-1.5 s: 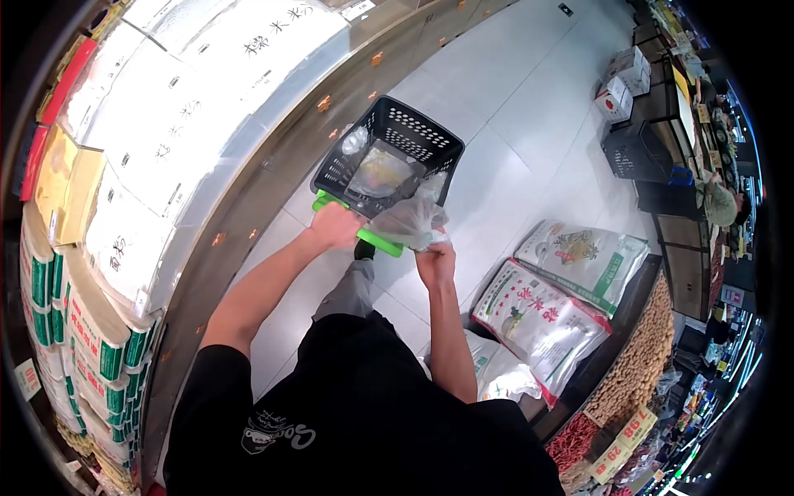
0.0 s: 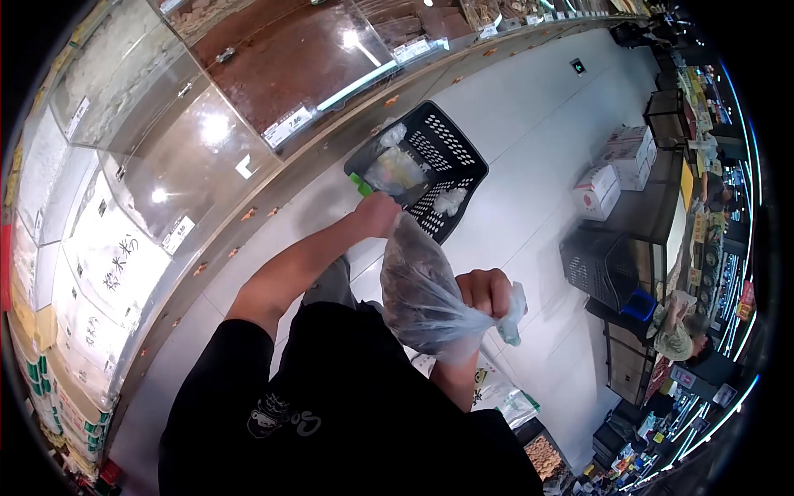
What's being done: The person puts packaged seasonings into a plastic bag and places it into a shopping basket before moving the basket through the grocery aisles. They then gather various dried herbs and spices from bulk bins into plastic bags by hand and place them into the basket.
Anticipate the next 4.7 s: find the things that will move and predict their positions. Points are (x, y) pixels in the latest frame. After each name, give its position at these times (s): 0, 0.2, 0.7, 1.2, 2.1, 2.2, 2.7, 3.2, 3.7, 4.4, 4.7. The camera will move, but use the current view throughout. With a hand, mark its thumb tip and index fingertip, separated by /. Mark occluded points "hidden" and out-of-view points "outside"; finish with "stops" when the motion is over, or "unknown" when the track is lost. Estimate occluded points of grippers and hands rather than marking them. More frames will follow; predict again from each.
black shopping basket with green handle: (418, 171) (442, 143) (500, 99) (543, 73) (576, 49) (580, 48) (591, 20) stops
clear plastic bag of brown spice pods: (428, 295) (474, 229) (558, 141) (588, 106) (602, 60) (611, 60) (621, 40) (604, 17) (598, 2) outside outside
left hand: (391, 222)/(390, 217) (425, 193)/(421, 190) (486, 123)/(488, 118) (541, 83)/(540, 80) (586, 56)/(585, 56) (590, 55)/(588, 54) outside outside unknown
right hand: (524, 310)/(502, 314) (569, 246)/(541, 251) (596, 147)/(587, 148) (611, 107)/(604, 111) (619, 64)/(615, 65) (625, 63)/(621, 64) (630, 38)/(627, 42) (611, 14)/(610, 16) outside/(601, 0) outside outside

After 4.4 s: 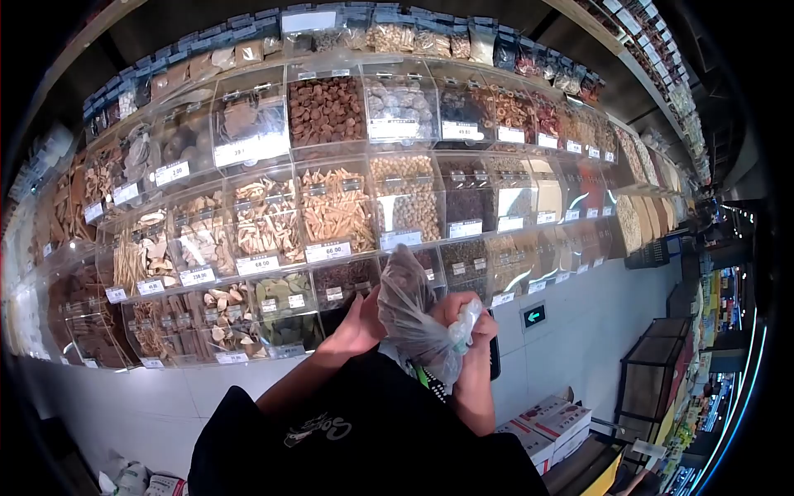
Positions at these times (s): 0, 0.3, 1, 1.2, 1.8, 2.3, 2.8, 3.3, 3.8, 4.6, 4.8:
clear plastic bag of brown spice pods: (416, 316) (329, 230) (304, 154) (299, 162) (249, 174) (302, 277) (313, 298) (336, 305) (348, 310) (352, 303) (326, 296)
left hand: (359, 289)/(393, 278) (315, 242)/(311, 215) (284, 175)/(287, 163) (286, 154)/(295, 147) (241, 169)/(245, 169) (294, 300)/(298, 290) (302, 301)/(308, 292) (278, 308)/(274, 296) (310, 294)/(311, 290) (309, 279)/(324, 268) (275, 281)/(282, 272)
right hand: (475, 325)/(452, 324) (375, 208)/(378, 201) (379, 110)/(397, 93) (310, 168)/(321, 134) (286, 169)/(282, 99) (338, 308)/(328, 293) (321, 285)/(321, 284) (312, 289)/(322, 262) (329, 289)/(331, 263) (343, 290)/(340, 273) (311, 277)/(310, 259)

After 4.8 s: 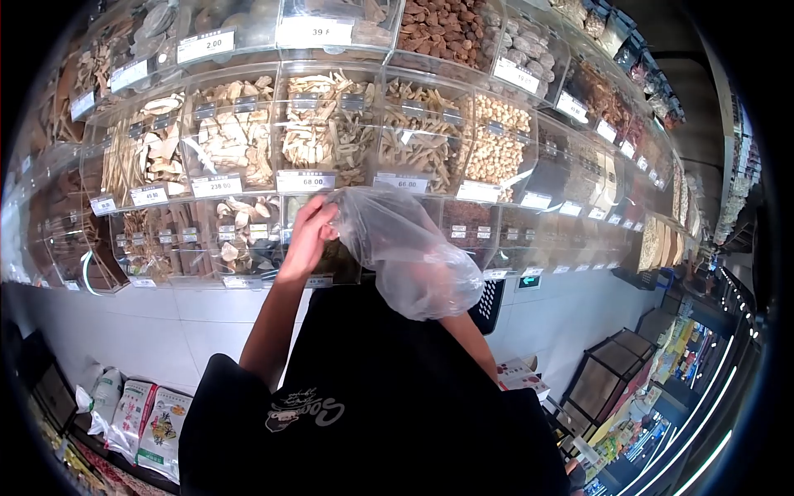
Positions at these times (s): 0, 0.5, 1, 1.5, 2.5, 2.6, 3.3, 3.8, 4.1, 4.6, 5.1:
clear plastic bag of brown spice pods: (403, 250) (372, 237) (381, 226) (378, 189) (392, 142) (395, 140) (405, 198) (357, 234) (378, 245) (404, 271) (416, 269)
large handful of brown spice pods: hidden hidden (386, 233) (405, 196) (452, 102) (466, 54) hidden hidden hidden hidden hidden
left hand: (333, 212)/(340, 200) (372, 268)/(374, 249) (350, 173)/(359, 160) (354, 114)/(368, 105) (375, 53)/(377, 52) (374, 50)/(376, 50) (409, 153)/(415, 149) (378, 270)/(390, 256) (286, 230)/(298, 221) (380, 305)/(389, 306) (386, 279)/(395, 278)
right hand: (402, 232)/(397, 202) (369, 231)/(371, 192) (415, 195)/(380, 194) (430, 165)/(397, 163) (473, 81)/(451, 75) (489, 35)/(469, 30) (367, 191)/(367, 181) (385, 248)/(385, 228) (398, 249)/(398, 218) (375, 253)/(381, 238) (384, 252)/(383, 223)

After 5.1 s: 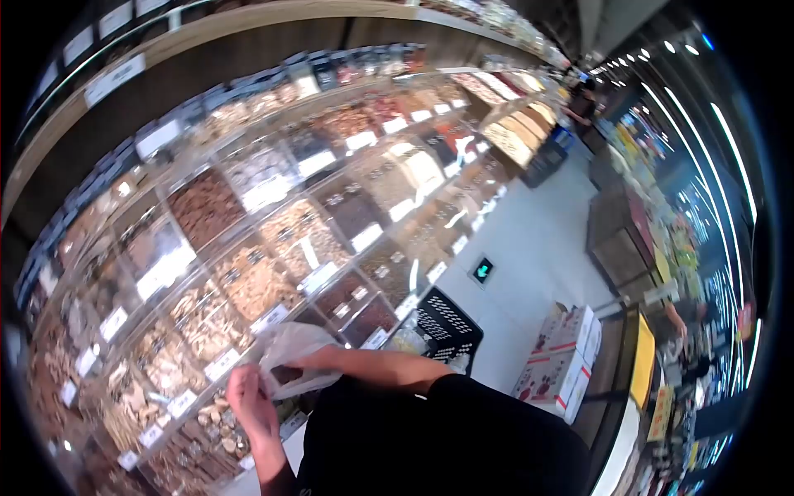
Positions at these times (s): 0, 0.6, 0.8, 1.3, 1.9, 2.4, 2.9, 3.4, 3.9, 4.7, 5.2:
clear plastic bag of brown spice pods: (295, 357) (246, 377) (250, 375) (251, 373) (294, 365) (293, 382) (308, 363) (309, 355) (301, 367) stops
small handful of brown spice pods: hidden (237, 291) (208, 209) hidden hidden hidden hidden hidden hidden hidden hidden
left hand: (252, 372)/(257, 368) (217, 366)/(219, 362) (220, 361)/(221, 357) (220, 362)/(221, 357) (248, 370)/(237, 359) (249, 377)/(242, 370) (268, 359)/(270, 361) (265, 342)/(264, 338) (264, 361)/(265, 356) (261, 347)/(265, 343) (270, 347)/(271, 342)
right hand: (285, 365)/(271, 349) (239, 285)/(242, 282) (204, 190)/(209, 200) (251, 348)/(260, 357) (277, 368)/(273, 353) (282, 373)/(277, 361) (288, 357)/(280, 339) (294, 363)/(289, 345) (286, 355)/(274, 343) (297, 364)/(290, 344) (266, 357)/(259, 339)

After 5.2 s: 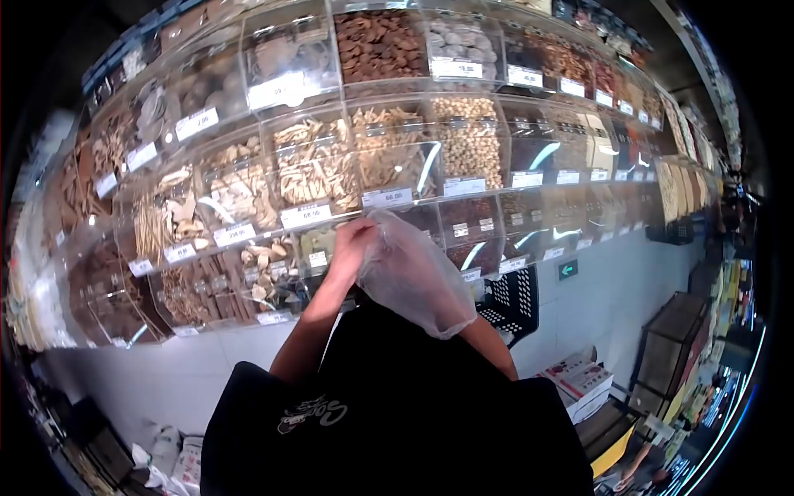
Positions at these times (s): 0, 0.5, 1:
clear plastic bag of brown spice pods: (409, 273) (407, 268) (396, 263)
left hand: (376, 230)/(380, 225) (363, 225)/(368, 224) (336, 220)/(339, 220)
right hand: (379, 251)/(381, 224) (373, 248)/(367, 226) (371, 258)/(363, 241)

